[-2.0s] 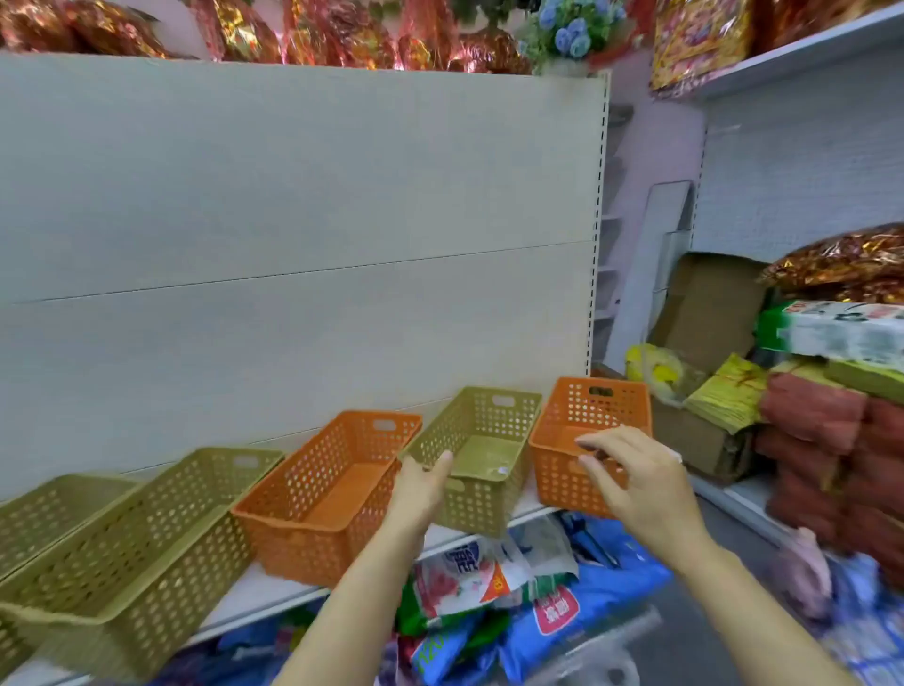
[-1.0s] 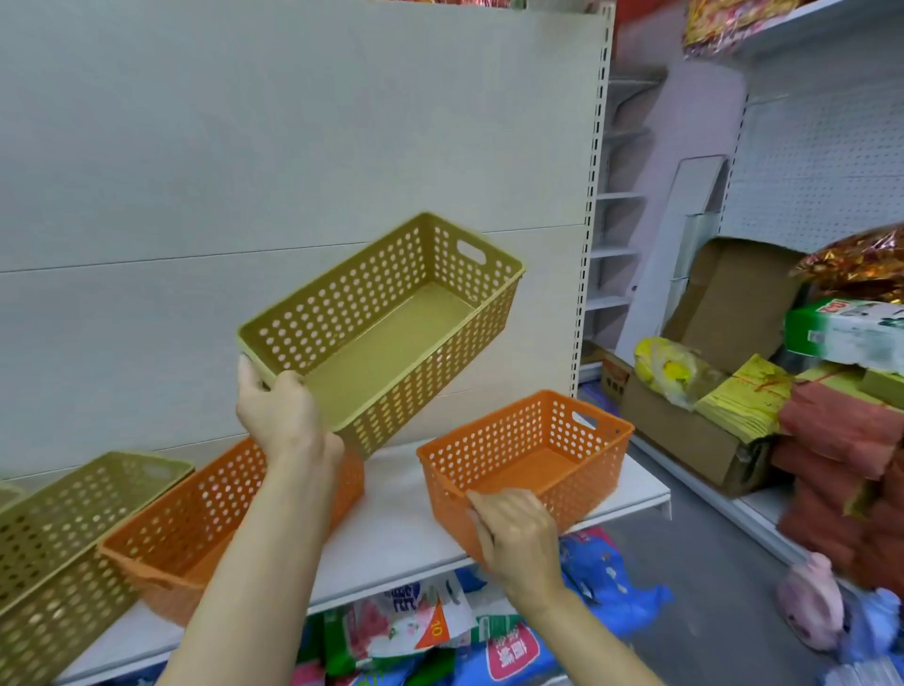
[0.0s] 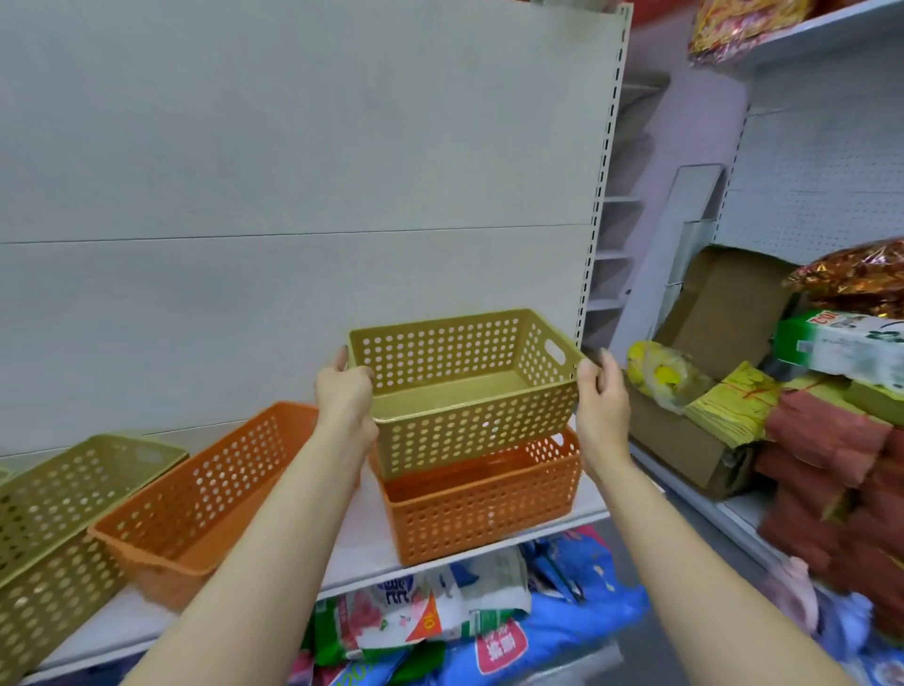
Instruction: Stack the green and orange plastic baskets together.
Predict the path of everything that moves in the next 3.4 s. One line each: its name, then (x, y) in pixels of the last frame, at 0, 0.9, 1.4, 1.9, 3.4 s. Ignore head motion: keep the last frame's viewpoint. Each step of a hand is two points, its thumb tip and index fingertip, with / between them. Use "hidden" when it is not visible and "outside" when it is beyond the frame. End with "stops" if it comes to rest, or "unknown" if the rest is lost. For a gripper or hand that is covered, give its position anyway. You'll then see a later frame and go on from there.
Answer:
orange plastic basket: (480, 498) (495, 510) (487, 497) stops
green plastic basket: (463, 389) (491, 439) (486, 431) (477, 451) (477, 451)
orange plastic basket: (212, 502) (212, 502) (212, 502) (270, 502) (226, 513)
green plastic basket: (64, 530) (64, 530) (64, 530) (64, 530) outside
left hand: (371, 382)/(347, 350) (435, 477)/(406, 437) (418, 450)/(381, 433) (192, 512)/(105, 512) outside
right hand: (589, 359)/(603, 347) (571, 431)/(585, 418) (560, 432)/(563, 427) (559, 431)/(569, 419) (53, 597)/(52, 574)

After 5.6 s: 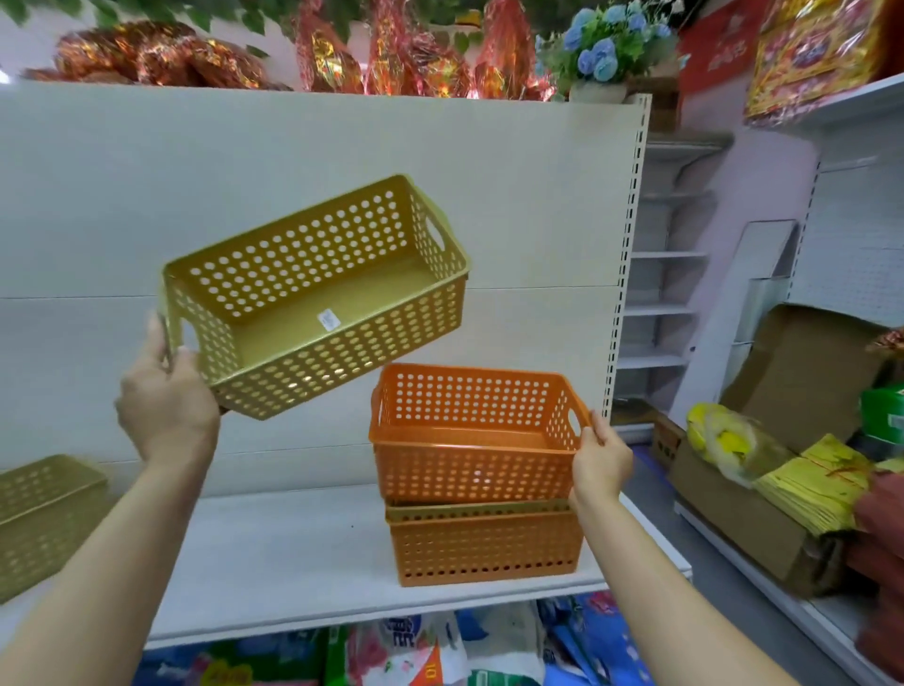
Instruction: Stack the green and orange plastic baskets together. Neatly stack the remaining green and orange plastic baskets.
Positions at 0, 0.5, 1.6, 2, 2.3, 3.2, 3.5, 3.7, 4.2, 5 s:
orange plastic basket: (477, 431) (478, 462) (480, 487) stops
green plastic basket: (318, 297) (446, 337) (485, 438) (480, 438) (471, 433) (464, 452) stops
green plastic basket: (45, 521) (45, 521) (45, 521) (45, 521) (45, 521) (45, 521) (45, 521) (45, 521) (18, 559) (64, 548)
left hand: (184, 344)/(151, 297) (316, 343)/(306, 310) (427, 468)/(397, 426) (417, 453)/(381, 421) (415, 448)/(383, 424) (234, 547)/(199, 505) outside outside outside outside
right hand: (594, 428)/(597, 412) (591, 439)/(585, 427) (574, 468)/(595, 432) (570, 442)/(583, 421) (559, 431)/(568, 416) (331, 520)/(354, 487) (137, 582)/(174, 535) (63, 597)/(101, 552) (44, 516)/(70, 487) (90, 513)/(87, 469)

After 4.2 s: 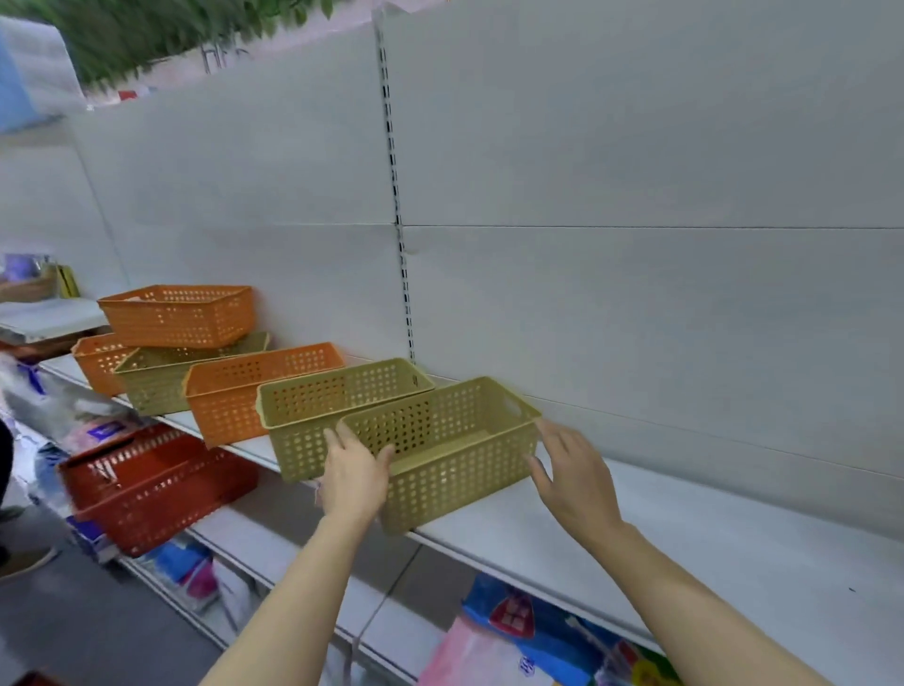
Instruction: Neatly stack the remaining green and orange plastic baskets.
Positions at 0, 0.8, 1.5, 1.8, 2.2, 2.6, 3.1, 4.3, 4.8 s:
green plastic basket: (441, 450) (470, 454) (529, 455) (593, 479) (760, 492) outside outside outside outside
green plastic basket: (332, 407) (332, 407) (343, 379) (383, 394) (498, 365) (618, 311) outside outside outside
left hand: (384, 443)/(339, 423) (305, 418)/(292, 395) (272, 402)/(252, 382) (302, 429)/(275, 396) (415, 404)/(387, 363) (496, 350)/(469, 327) (805, 312)/(832, 288) outside outside
right hand: (532, 452)/(539, 425) (542, 452)/(551, 410) (605, 470)/(629, 436) (766, 529)/(795, 478) outside outside outside outside outside

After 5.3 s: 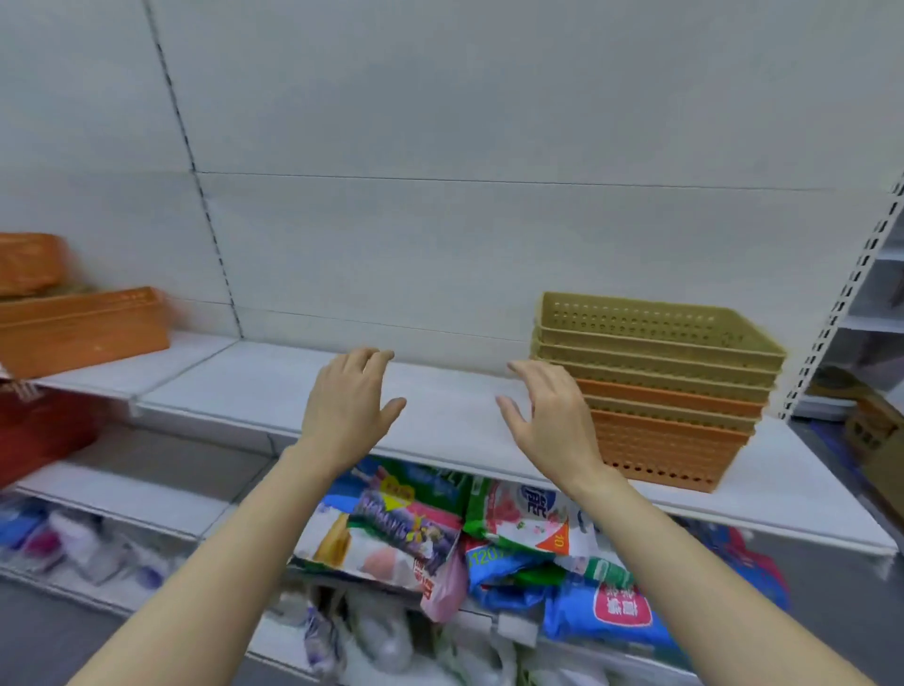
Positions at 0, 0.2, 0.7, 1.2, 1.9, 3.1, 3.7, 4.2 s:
orange plastic basket: (82, 331) (82, 331) (82, 331) (82, 331) (83, 327) (94, 299) (101, 310) (107, 315)
orange plastic basket: (28, 263) (28, 263) (28, 263) (28, 263) (28, 263) (4, 272) (63, 281) (61, 251)
left hand: (398, 404)/(382, 360) (299, 426)/(286, 381) (37, 489)/(27, 451) outside outside outside outside outside
right hand: (503, 395)/(513, 367) (404, 418)/(412, 389) (178, 457)/(190, 429) (108, 402)/(116, 384) (88, 337)/(103, 320) (85, 293)/(95, 270) (75, 301)/(78, 279) (96, 308)/(95, 283)

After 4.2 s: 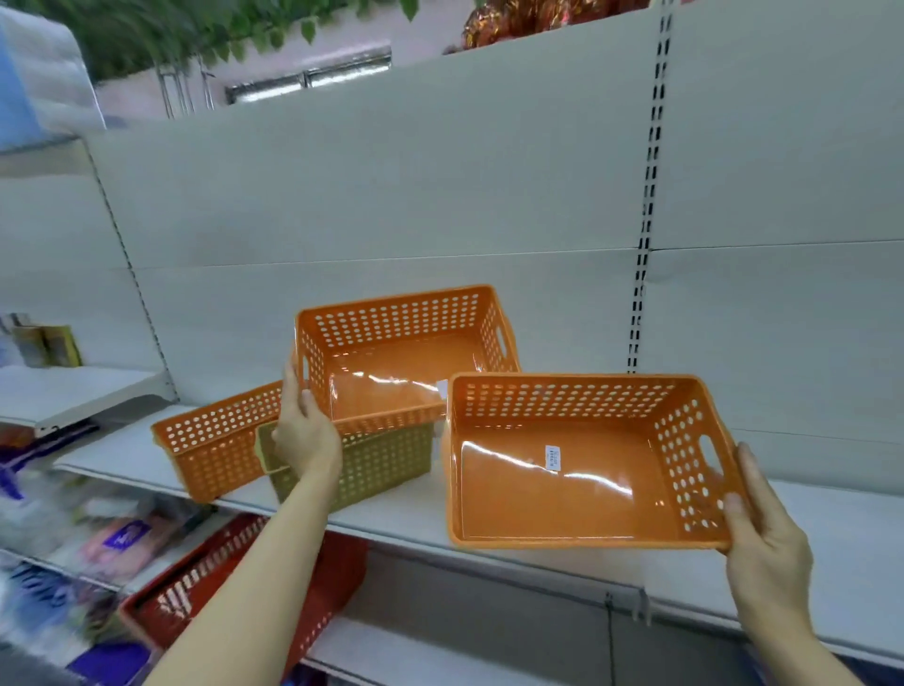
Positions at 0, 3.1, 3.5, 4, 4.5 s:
orange plastic basket: (590, 461) hidden outside stops
orange plastic basket: (404, 356) hidden outside outside outside

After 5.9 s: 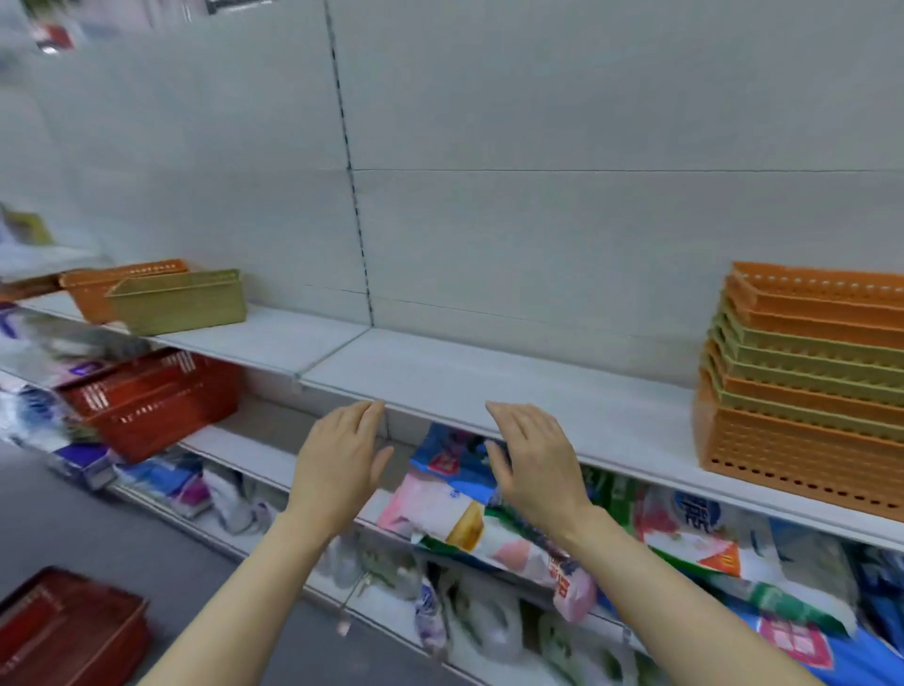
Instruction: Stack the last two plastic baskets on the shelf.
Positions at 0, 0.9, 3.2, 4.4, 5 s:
green plastic basket: (181, 301) (181, 301) (5, 230) (87, 214) (171, 213)
orange plastic basket: (106, 287) (106, 287) (120, 282) (117, 275) (125, 293)
left hand: (381, 466)/(369, 417) (137, 391)/(120, 366) outside (3, 236)/outside (57, 229)/(49, 206)
right hand: (492, 439)/(493, 408) (214, 371)/(217, 356) (177, 269)/(187, 268) (222, 290)/(229, 275) (257, 326)/(274, 308)

